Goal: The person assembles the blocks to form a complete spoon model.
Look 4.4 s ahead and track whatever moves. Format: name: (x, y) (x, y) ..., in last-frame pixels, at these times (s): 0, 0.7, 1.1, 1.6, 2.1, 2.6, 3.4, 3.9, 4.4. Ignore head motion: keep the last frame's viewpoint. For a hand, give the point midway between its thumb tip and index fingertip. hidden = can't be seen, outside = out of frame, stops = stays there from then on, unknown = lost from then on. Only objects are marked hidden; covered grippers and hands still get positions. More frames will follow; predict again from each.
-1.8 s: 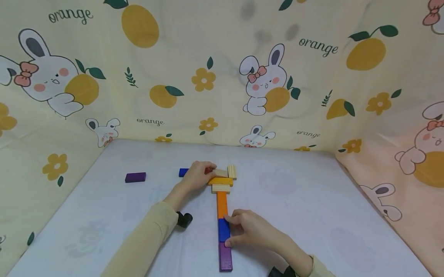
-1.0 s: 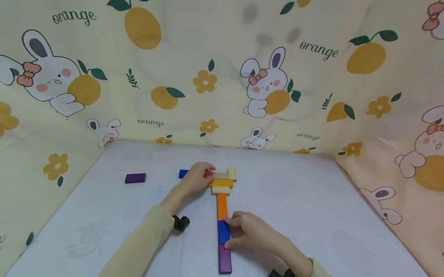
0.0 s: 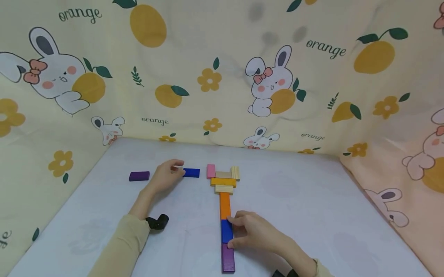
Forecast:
blue wooden block: (191, 173) (192, 174) (192, 174) (192, 174) (192, 171) (195, 166) (220, 165) (223, 167) (224, 167)
left hand: (189, 167) (192, 172) (192, 175) (192, 174) (192, 172) (195, 167) (220, 165) (223, 165) (224, 164)

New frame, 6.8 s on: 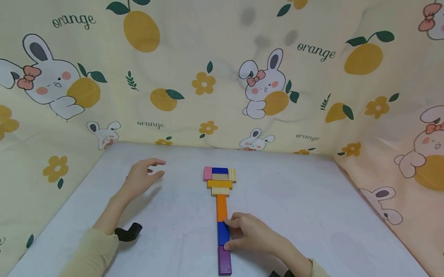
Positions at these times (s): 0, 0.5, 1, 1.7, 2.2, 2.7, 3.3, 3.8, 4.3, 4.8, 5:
purple wooden block: (135, 180) (135, 180) (136, 180) (136, 180) (137, 179) (144, 177) (189, 169) (211, 161) (216, 162) stops
left hand: (169, 168) (135, 175) (135, 177) (137, 179) (138, 179) (146, 176) (190, 168) (212, 160) (218, 160) stops

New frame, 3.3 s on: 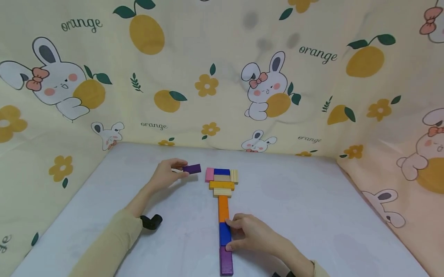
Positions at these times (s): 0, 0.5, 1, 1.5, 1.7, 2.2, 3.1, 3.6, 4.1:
purple wooden block: (191, 169) (213, 162) (219, 163) (219, 165) stops
left hand: (192, 168) (214, 161) (220, 161) (220, 162) (220, 161) (220, 161) (221, 158) (209, 162) unknown

